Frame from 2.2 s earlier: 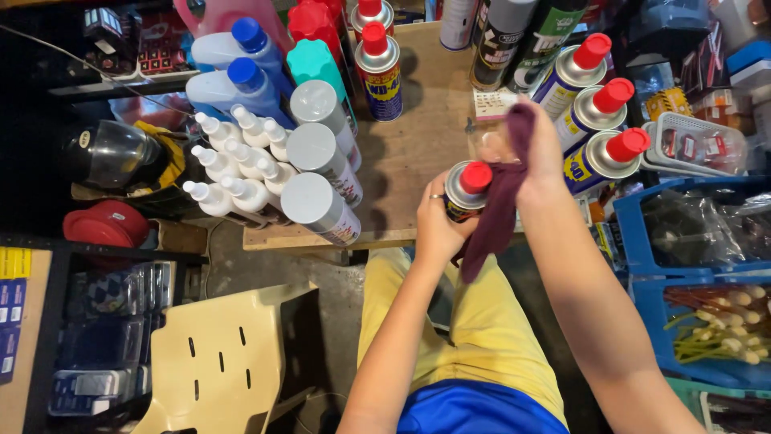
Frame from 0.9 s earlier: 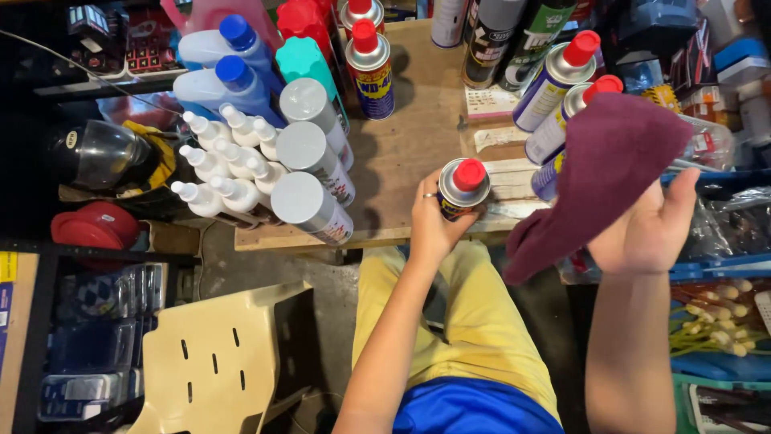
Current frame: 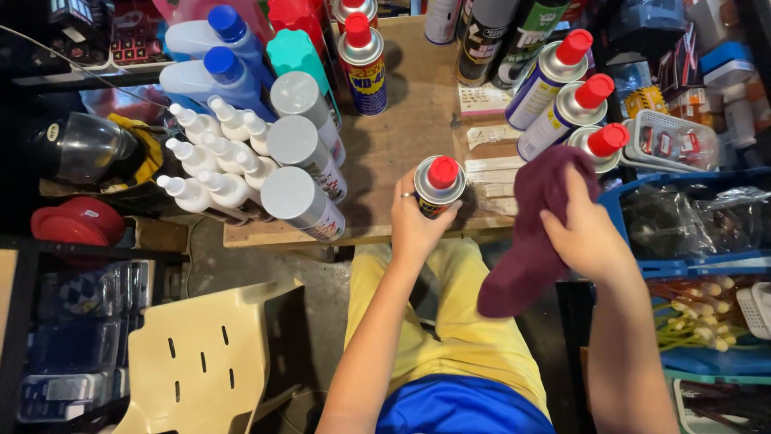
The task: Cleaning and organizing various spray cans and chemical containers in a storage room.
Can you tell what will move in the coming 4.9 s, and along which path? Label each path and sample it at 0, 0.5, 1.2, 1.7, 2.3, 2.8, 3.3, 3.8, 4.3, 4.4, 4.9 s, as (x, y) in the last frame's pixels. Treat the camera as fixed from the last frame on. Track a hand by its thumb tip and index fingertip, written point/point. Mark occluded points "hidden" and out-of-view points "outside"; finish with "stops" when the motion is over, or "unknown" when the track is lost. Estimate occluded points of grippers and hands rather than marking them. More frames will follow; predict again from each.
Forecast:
WD-40 spray can with red cap: (437, 188) (429, 197) (418, 191) (435, 189) (431, 197) (424, 198) (438, 199) (431, 186) (438, 190) (433, 186) (428, 185)
maroon cloth: (536, 229) (415, 166) (422, 186) (478, 209) (428, 226) (450, 220) (446, 232) (448, 212) (462, 204) (464, 209) (460, 219)
left hand: (456, 205)/(423, 169) (451, 204)/(423, 184) (433, 188)/(430, 189) (457, 210)/(419, 170) (431, 197)/(426, 180) (448, 214)/(413, 173) (453, 225)/(440, 194) (419, 205)/(402, 178) (447, 219)/(431, 170) (444, 217)/(424, 167) (443, 211)/(420, 171)
right hand: (546, 216)/(566, 163) (458, 200)/(435, 129) (433, 187)/(443, 136) (500, 201)/(499, 186) (426, 206)/(439, 156) (429, 241)/(455, 200) (428, 227)/(421, 163) (417, 230)/(468, 175) (433, 214)/(468, 177) (444, 211)/(461, 181) (449, 204)/(459, 171)

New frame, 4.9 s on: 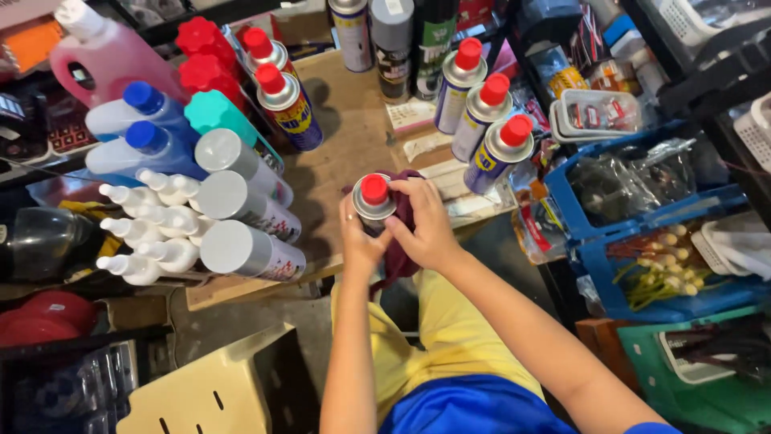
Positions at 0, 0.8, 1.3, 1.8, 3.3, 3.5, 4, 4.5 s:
WD-40 spray can with red cap: (375, 203) (365, 198) (375, 198) (372, 201) (358, 213) (358, 207) (367, 209) (360, 207)
maroon cloth: (400, 229) (395, 210) (397, 240) (395, 221) (671, 206) (587, 227) (472, 266) (387, 183)
left hand: (395, 223)/(363, 191) (383, 223)/(342, 196) (380, 233)/(354, 195) (389, 225)/(354, 180) (379, 227)/(329, 201) (378, 224)/(332, 198) (391, 224)/(362, 207) (386, 230)/(354, 209)
right hand: (387, 218)/(389, 185) (384, 228)/(376, 202) (405, 196)/(393, 183) (397, 217)/(387, 202) (684, 146)/(722, 123) (586, 195)/(633, 164) (463, 233)/(454, 239) (389, 209)/(368, 188)

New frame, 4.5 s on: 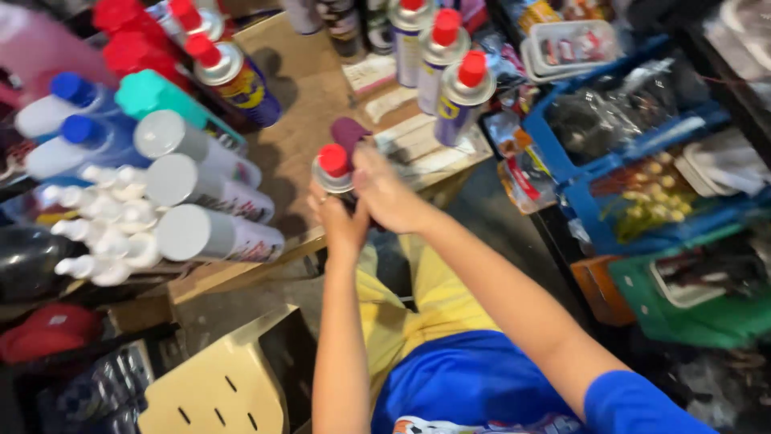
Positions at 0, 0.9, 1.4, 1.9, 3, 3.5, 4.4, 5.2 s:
WD-40 spray can with red cap: (337, 175) (347, 173) (346, 172) (351, 173) (350, 170) (340, 160) (328, 165) (309, 166)
maroon cloth: (355, 145) (387, 185) (380, 183) (386, 182) (370, 146) (367, 170) (356, 143) (355, 169)
left hand: (366, 195)/(332, 178) (372, 196)/(328, 169) (375, 194)/(323, 165) (377, 196)/(330, 165) (384, 198)/(329, 176) (367, 184)/(313, 157) (352, 173)/(306, 163) (353, 186)/(305, 155)
right hand: (361, 171)/(338, 152) (346, 118)/(330, 134) (374, 188)/(367, 158) (345, 110)/(316, 153) (354, 191)/(361, 136) (357, 187)/(349, 152) (340, 176)/(347, 149) (346, 185)/(335, 168)

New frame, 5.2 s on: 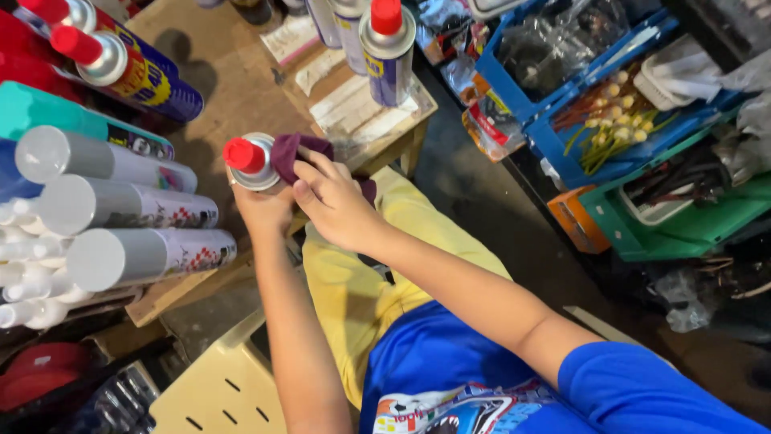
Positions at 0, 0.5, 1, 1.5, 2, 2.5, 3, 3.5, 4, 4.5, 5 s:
WD-40 spray can with red cap: (260, 164) (280, 161) (294, 159) (303, 169) (301, 159) (302, 156) (299, 158) (299, 157) (301, 150) stops
maroon cloth: (307, 159) (313, 165) (314, 156) (320, 194) (327, 176) (313, 108) (320, 135) (312, 132) (217, 120) stops
wooden drawer with coins: hidden hidden hidden hidden hidden hidden hidden hidden hidden (379, 167) (399, 187)
left hand: (312, 177)/(254, 153) (313, 177)/(250, 145) (327, 177)/(279, 149) (335, 194)/(288, 172) (339, 183)/(288, 161) (336, 179)/(280, 156) (332, 173)/(285, 159) (332, 173)/(285, 158) (333, 170)/(283, 154) (330, 166)/(282, 150) (331, 166)/(278, 146)
right hand: (294, 180)/(283, 163) (297, 138)/(288, 130) (304, 173)/(293, 141) (298, 170)/(278, 134) (318, 163)/(302, 127) (247, 54)/(246, 21) (386, 189)/(397, 175) (348, 126)/(332, 107) (393, 202)/(383, 181) (375, 171)/(373, 183) (410, 217)/(412, 225)

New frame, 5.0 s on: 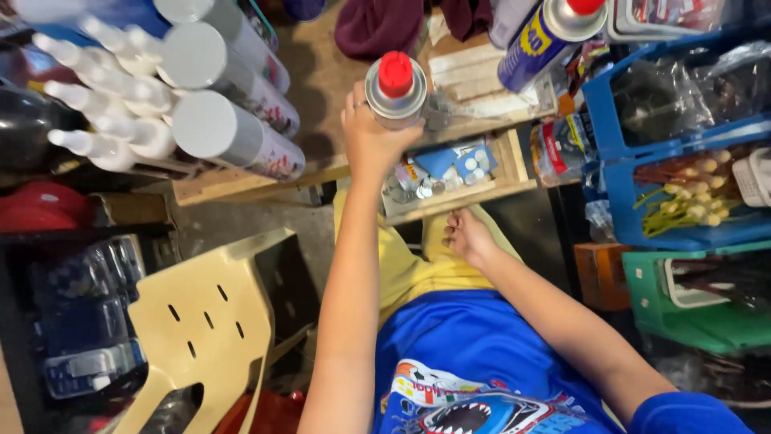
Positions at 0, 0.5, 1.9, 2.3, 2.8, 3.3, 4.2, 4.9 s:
WD-40 spray can with red cap: (396, 94) (395, 93) (395, 103) (397, 107) (403, 102) (398, 111) stops
maroon cloth: (404, 19) (404, 19) (404, 19) (409, 7) outside hidden (452, 56) (457, 19)
wooden drawer with coins: (455, 176) (454, 183) (459, 150) hidden hidden hidden hidden hidden
right hand: (453, 210)/(452, 219) (453, 223)/(455, 227) (457, 145)/(476, 126) (397, 32)/(402, 31) outside (399, 66)/(366, 75) (374, 75)/(376, 51) (370, 66)/(385, 59)

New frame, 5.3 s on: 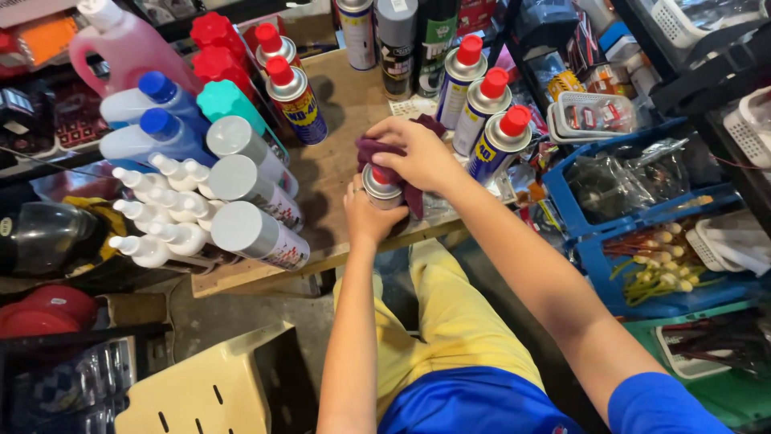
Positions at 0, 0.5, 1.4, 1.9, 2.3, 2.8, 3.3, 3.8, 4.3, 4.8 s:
maroon cloth: (400, 154) (379, 146) (354, 164) (361, 163) (359, 164) (360, 161) (364, 158) (363, 164) (360, 157) (355, 162)
right hand: (373, 160)/(365, 133) (374, 168)/(381, 162) (366, 162)/(382, 161) (381, 163)/(388, 164) (387, 160)/(394, 158) (374, 166)/(383, 163) (369, 170)/(382, 172) stops

